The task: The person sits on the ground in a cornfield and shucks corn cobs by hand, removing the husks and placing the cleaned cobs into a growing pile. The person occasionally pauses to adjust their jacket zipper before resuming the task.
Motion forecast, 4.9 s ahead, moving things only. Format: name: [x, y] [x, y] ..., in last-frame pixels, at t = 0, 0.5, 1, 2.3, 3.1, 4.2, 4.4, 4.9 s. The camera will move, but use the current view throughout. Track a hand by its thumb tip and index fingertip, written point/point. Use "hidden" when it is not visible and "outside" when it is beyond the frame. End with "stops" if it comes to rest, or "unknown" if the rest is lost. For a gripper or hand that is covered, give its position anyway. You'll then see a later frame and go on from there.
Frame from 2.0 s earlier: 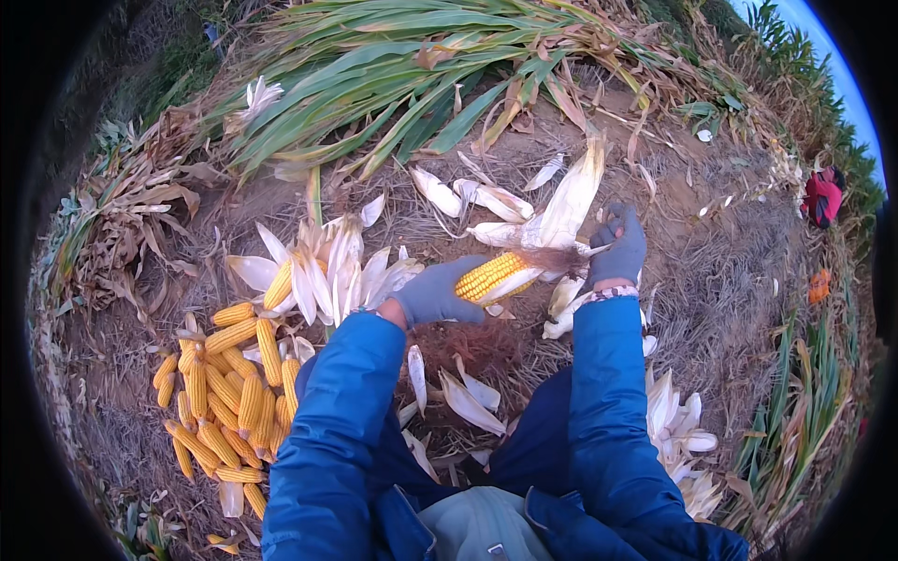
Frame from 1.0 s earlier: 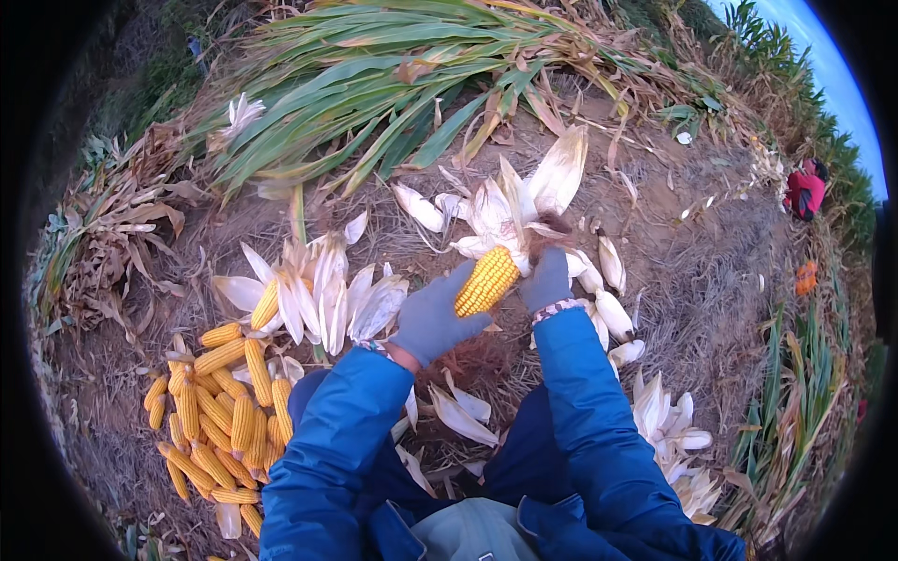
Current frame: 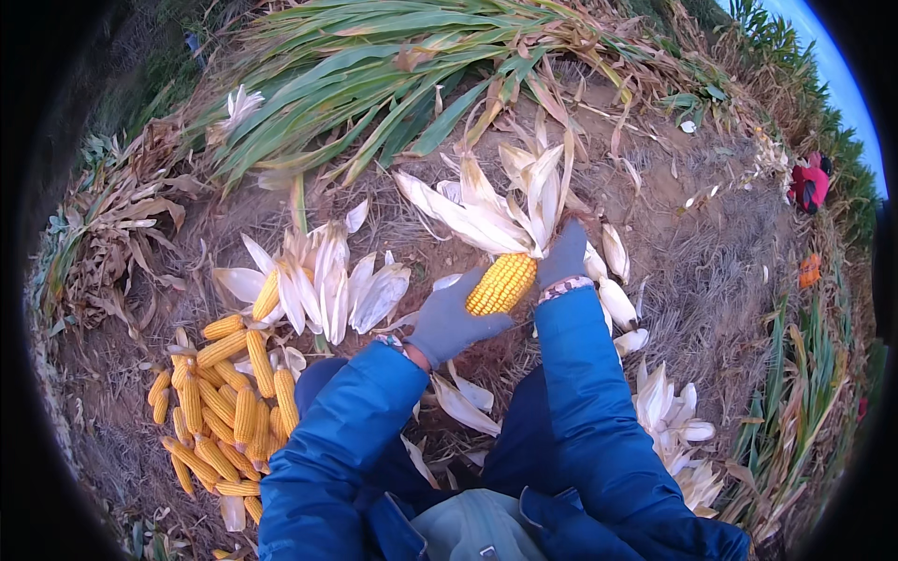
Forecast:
yellow corn cob: [501, 285] [502, 309] [514, 302] [486, 307] [452, 263] [453, 272] [477, 266] [498, 296]
bunch of pale corn husks: [512, 208] [508, 232] [548, 226] [553, 194] [658, 426] hidden hidden hidden
small bunch of white corn husks: hidden hidden hidden hidden hidden hidden [492, 237] [511, 225]
left hand: [512, 323]/[490, 270] [499, 343]/[499, 294] [527, 336]/[520, 296] [490, 325]/[505, 320] [459, 265]/[461, 263] [467, 266]/[470, 258] [499, 298]/[476, 248] [483, 324]/[493, 275]
right hand: [527, 232]/[539, 219] [533, 276]/[553, 234] [575, 227]/[577, 220] [545, 233]/[565, 206] [701, 399]/[716, 389] [564, 245]/[564, 241] [524, 253]/[514, 246] [541, 239]/[532, 240]

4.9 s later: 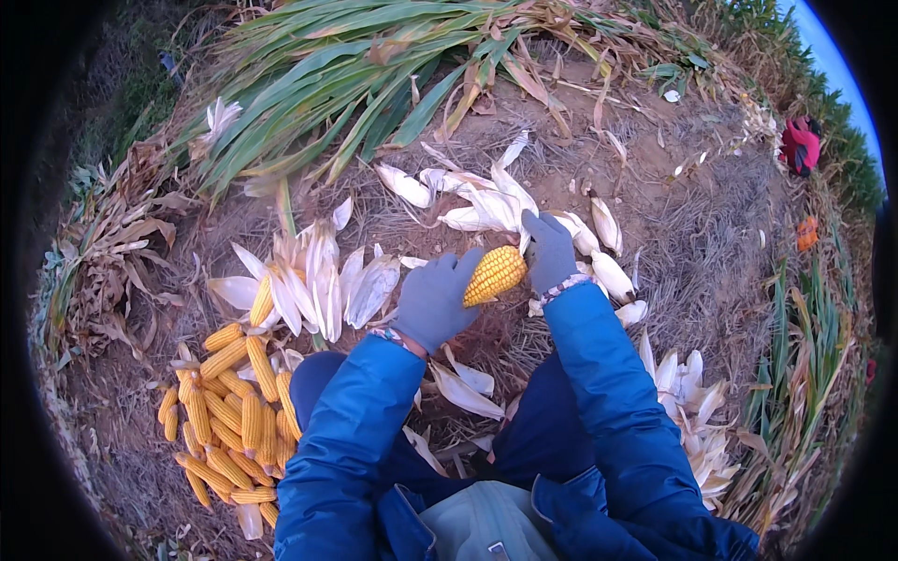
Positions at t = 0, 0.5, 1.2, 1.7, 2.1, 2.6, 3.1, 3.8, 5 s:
yellow corn cob: [492, 276] [492, 273] [442, 282] [176, 320] [197, 325] [224, 331] [250, 336] stops
ear of corn: [547, 266] [547, 266] [547, 266] [547, 266] [547, 266] [547, 266] [552, 260] [489, 243] [396, 337]
small bunch of white corn husks: [498, 203] [509, 215] [677, 419] hidden hidden hidden hidden hidden hidden
left hand: [475, 304]/[480, 254] [486, 308]/[477, 268] [433, 266]/[465, 269] [163, 319]/[184, 302] [248, 302]/[288, 274] [446, 424]/[521, 435] [443, 406]/[494, 454] [283, 542]/[344, 553] [291, 247]/[293, 238]
right hand: [527, 214]/[519, 216] [540, 204]/[548, 190] [719, 404]/[731, 399] [641, 374]/[638, 372] [576, 323]/[574, 317] [535, 303]/[530, 297] [575, 242]/[567, 247] [540, 194]/[522, 202] [425, 337]/[418, 322]

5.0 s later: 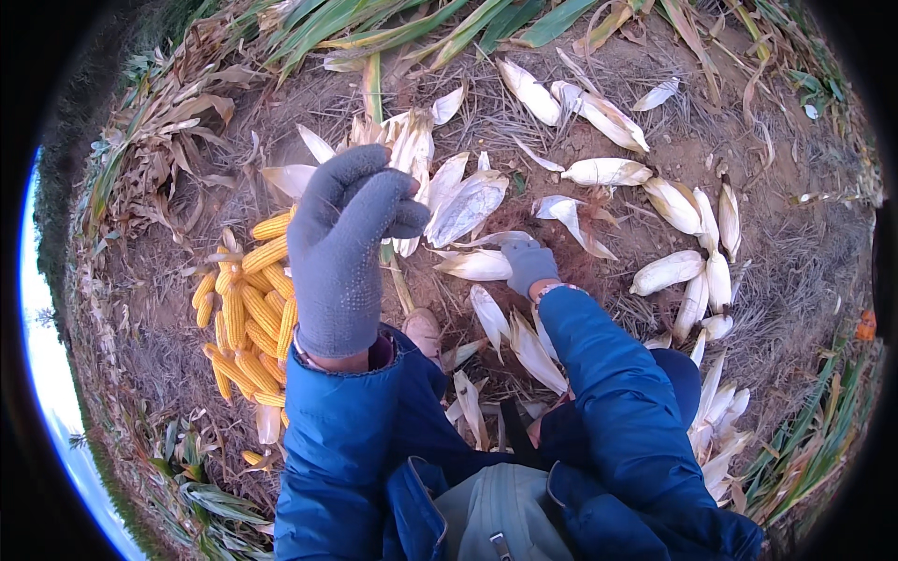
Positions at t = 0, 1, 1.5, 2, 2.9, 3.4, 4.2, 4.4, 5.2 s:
ear of corn: [478, 265] [553, 208] [583, 206] [597, 203] [603, 191] [555, 172] [545, 182] [560, 196] [572, 201]
left hand: [380, 176]/[384, 157] [579, 233]/[566, 192] [588, 267]/[571, 191] [594, 253]/[574, 187] [624, 230]/[593, 176] [545, 169]/[555, 154] [567, 194]/[531, 151] [595, 228]/[558, 182] [608, 222]/[580, 181]
right hand: [512, 277]/[508, 255] [577, 281]/[570, 227] [639, 200]/[621, 192] [642, 188]/[628, 188] [644, 188]/[634, 182] [662, 181]/[640, 163] [658, 214]/[662, 194] [598, 209]/[609, 164] [659, 184]/[645, 180]

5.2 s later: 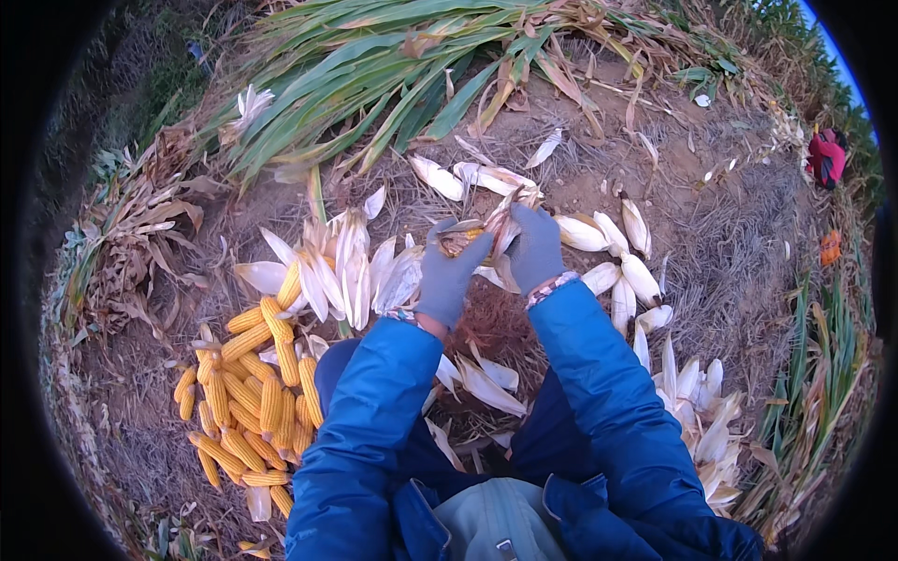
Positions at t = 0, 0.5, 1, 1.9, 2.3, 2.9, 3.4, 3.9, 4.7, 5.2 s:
ear of corn: [464, 240] [420, 243] [445, 234] [480, 257] [471, 254] [512, 282] [484, 271] [477, 257] [461, 244] [493, 271]
bunch of pale corn husks: hidden [505, 257] [494, 298] [498, 324] [490, 336] [544, 231] [549, 233] [510, 189] [482, 172] [520, 182]
left hand: [482, 239]/[463, 223] [415, 233]/[399, 219] [475, 245]/[444, 222] [501, 276]/[488, 238] [495, 266]/[473, 238] [487, 266]/[499, 256] [488, 302]/[465, 281] [492, 277]/[472, 275] [474, 263]/[464, 264] [493, 275]/[502, 280]
right hand: [518, 204]/[508, 206] [547, 204]/[538, 211] [461, 249]/[464, 207] [490, 226]/[485, 217] [485, 226]/[487, 219] [578, 176]/[572, 172] [640, 186]/[631, 192] [534, 216]/[538, 208] [509, 236]/[501, 252] [528, 201]/[520, 192]

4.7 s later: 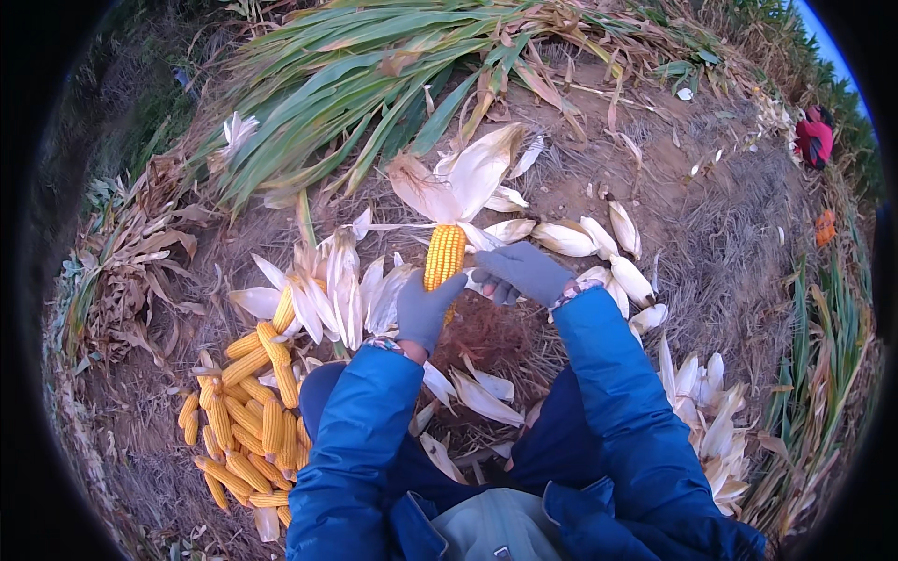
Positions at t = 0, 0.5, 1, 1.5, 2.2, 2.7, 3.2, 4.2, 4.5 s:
ear of corn: [445, 259] [477, 284] [461, 264] [444, 251] [449, 256] [474, 283] [490, 287] stops
bunch of pale corn husks: [460, 187] [501, 193] [504, 197] [488, 193] [482, 205] [520, 228] [513, 202] [516, 199] [517, 193]
left hand: [457, 277]/[449, 279] [475, 288]/[487, 292] [472, 288]/[463, 263] [443, 275]/[418, 243] [465, 286]/[438, 264] [482, 303]/[462, 276] [503, 318]/[487, 295] [495, 313]/[478, 267] [490, 315]/[473, 275]
right hand: [490, 248]/[484, 264] [507, 212]/[500, 203] [506, 228]/[496, 229] [505, 225]/[494, 216] [489, 238]/[488, 208] [477, 245]/[485, 235] [528, 187]/[515, 223] [509, 202]/[500, 197] [522, 202]/[516, 193]

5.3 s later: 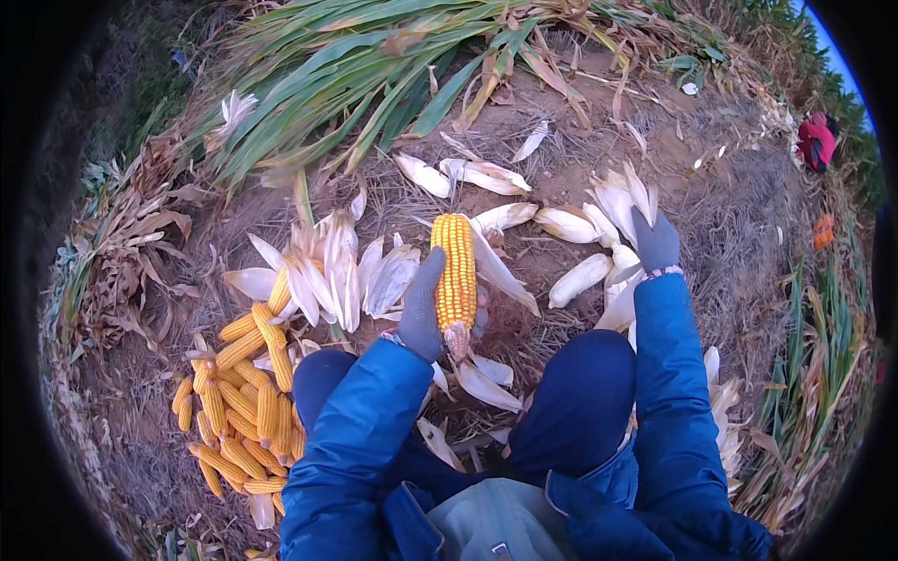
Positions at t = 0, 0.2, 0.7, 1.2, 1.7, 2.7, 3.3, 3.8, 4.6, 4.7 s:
ear of corn: [453, 280] [461, 276] [491, 265] [484, 280] [478, 281] [466, 281] [260, 264] hidden hidden hidden
bunch of pale corn husks: [627, 205] [675, 343] [695, 392] hidden hidden hidden hidden hidden hidden hidden
pale corn husk leaf: [502, 272] [513, 266] [478, 228] [536, 156] [426, 226] hidden hidden hidden hidden hidden
left hand: [440, 252]/[475, 266] [442, 250]/[480, 263] [504, 300]/[483, 249] [492, 307]/[487, 273] [456, 314]/[455, 289] [466, 313]/[461, 269] [269, 297]/[252, 272] [280, 361]/[270, 356] [234, 357]/[230, 356] [223, 329]/[221, 325]
right hand: [638, 214]/[645, 216] [684, 334]/[705, 315] [524, 219]/[493, 239] [532, 186]/[519, 196] [441, 247]/[451, 245] [707, 397]/[715, 390] [685, 403]/[683, 401] [745, 413]/[742, 405] [736, 408]/[735, 396] [742, 401]/[739, 387]

